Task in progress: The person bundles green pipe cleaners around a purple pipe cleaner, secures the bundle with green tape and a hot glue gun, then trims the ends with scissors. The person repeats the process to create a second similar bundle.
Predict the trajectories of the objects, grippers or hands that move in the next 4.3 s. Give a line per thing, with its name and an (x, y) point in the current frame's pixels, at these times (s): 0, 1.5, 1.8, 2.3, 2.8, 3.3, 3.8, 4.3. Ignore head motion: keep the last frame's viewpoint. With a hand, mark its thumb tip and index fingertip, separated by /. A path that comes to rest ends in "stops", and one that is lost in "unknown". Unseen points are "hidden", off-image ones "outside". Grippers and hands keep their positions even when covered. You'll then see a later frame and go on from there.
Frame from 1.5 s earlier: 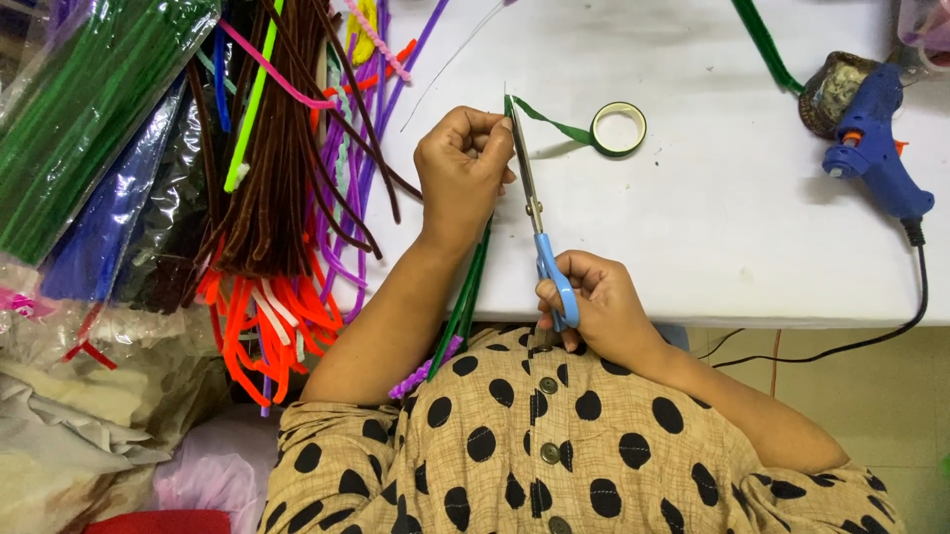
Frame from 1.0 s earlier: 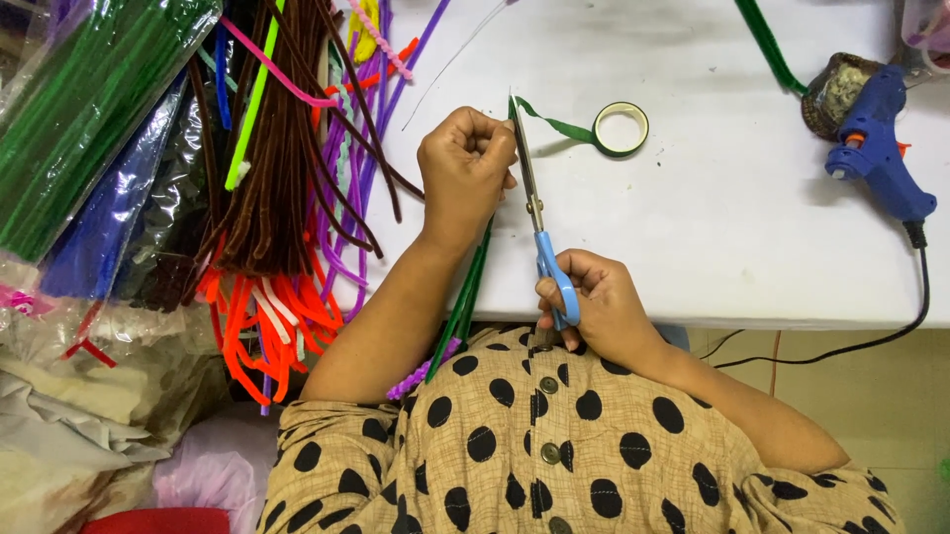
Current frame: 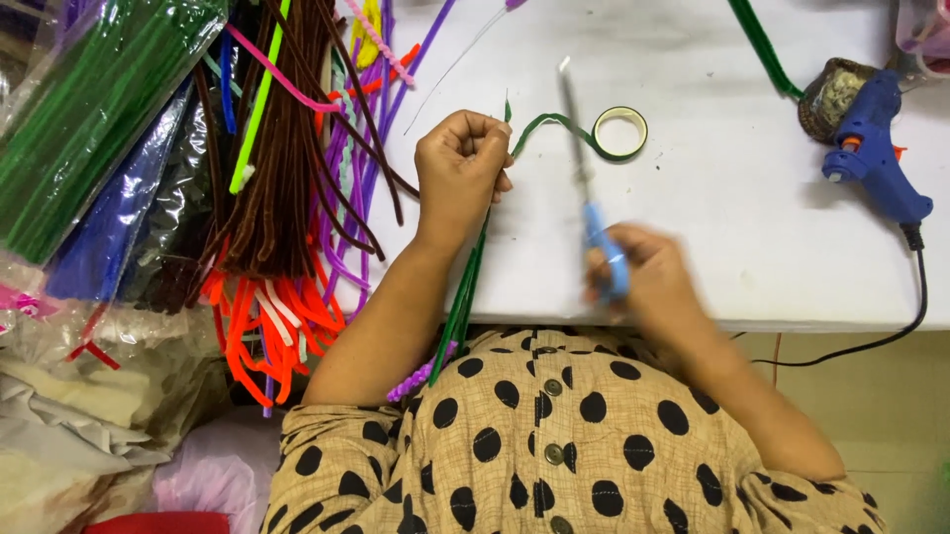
blue-handled scissors: (589, 200) (791, 96) stops
bundle of green pipe cleaners with purple flower: (466, 285) (790, 22) outside outside outside (630, 12) (666, 37) (650, 50)
left hand: (503, 135)/(508, 140) (553, 23)/(564, 38) (587, 47)/(584, 47) (637, 104)/(637, 104) (638, 118)/(639, 114) (614, 104)/(604, 42) (628, 130)/(628, 119) (620, 123)/(617, 127)
right hand: (579, 255)/(586, 259) (655, 24)/(653, 22) (694, 6)/outside outside (700, 47)/(712, 40) (573, 119)/(582, 119) (663, 80)/(676, 58) (633, 97)/(657, 94)

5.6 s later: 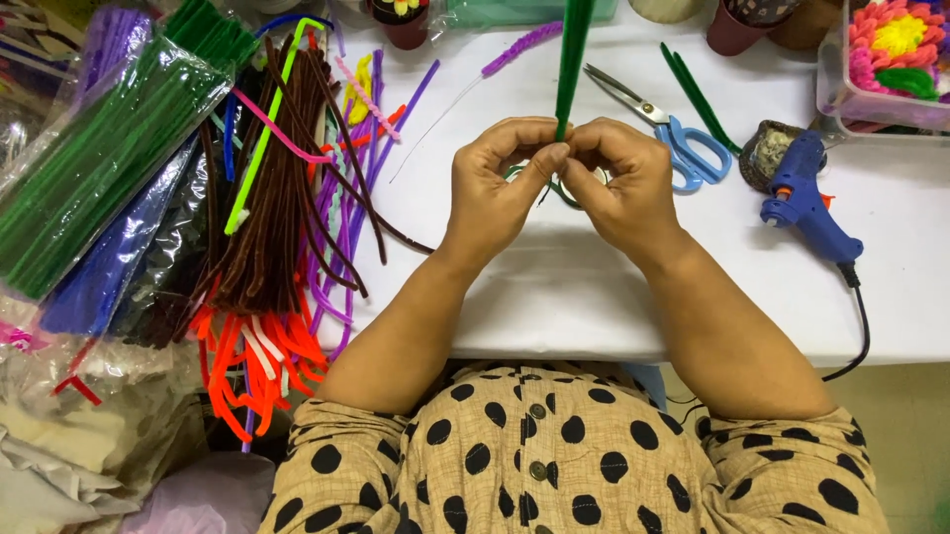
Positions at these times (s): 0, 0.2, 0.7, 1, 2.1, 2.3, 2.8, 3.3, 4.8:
bundle of green pipe cleaners with purple flower: (567, 92) (569, 95) (586, 111) (598, 118) (398, 32) hidden hidden hidden hidden
left hand: (569, 147)/(568, 131) (563, 144)/(564, 135) (584, 164)/(588, 159) (580, 181)/(587, 177) (461, 64)/(449, 57) unknown
right hand: (551, 151)/(558, 159) (572, 145)/(586, 125) (580, 140)/(589, 138) (579, 165)/(584, 154) (590, 120)/(595, 101) (592, 115)/(593, 101) (584, 120)/(583, 119) (582, 123)/(582, 127) (583, 126)/(581, 131)

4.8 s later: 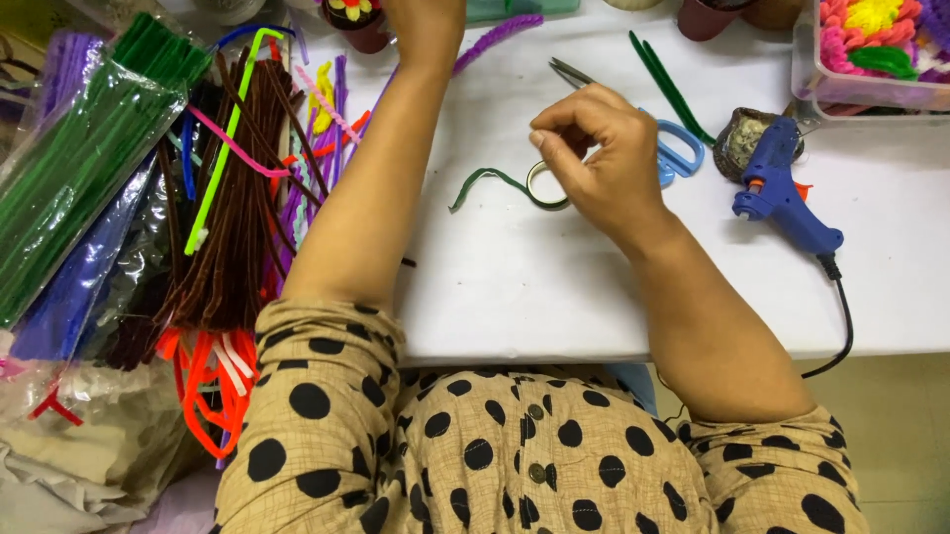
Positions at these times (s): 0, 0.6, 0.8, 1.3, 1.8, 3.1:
purple pipe cleaner flower on bare wire: (460, 64) (464, 60) (490, 60) (536, 135) (520, 122) (464, 118)
roll of green tape: (548, 185) (548, 185) (548, 185) (548, 185) (548, 185) (534, 167)
right hand: (539, 132)/(536, 137) (541, 156)/(546, 144) (550, 129)/(555, 111) (557, 92)/(558, 110) (540, 111)/(540, 109) (526, 166)/(524, 164)

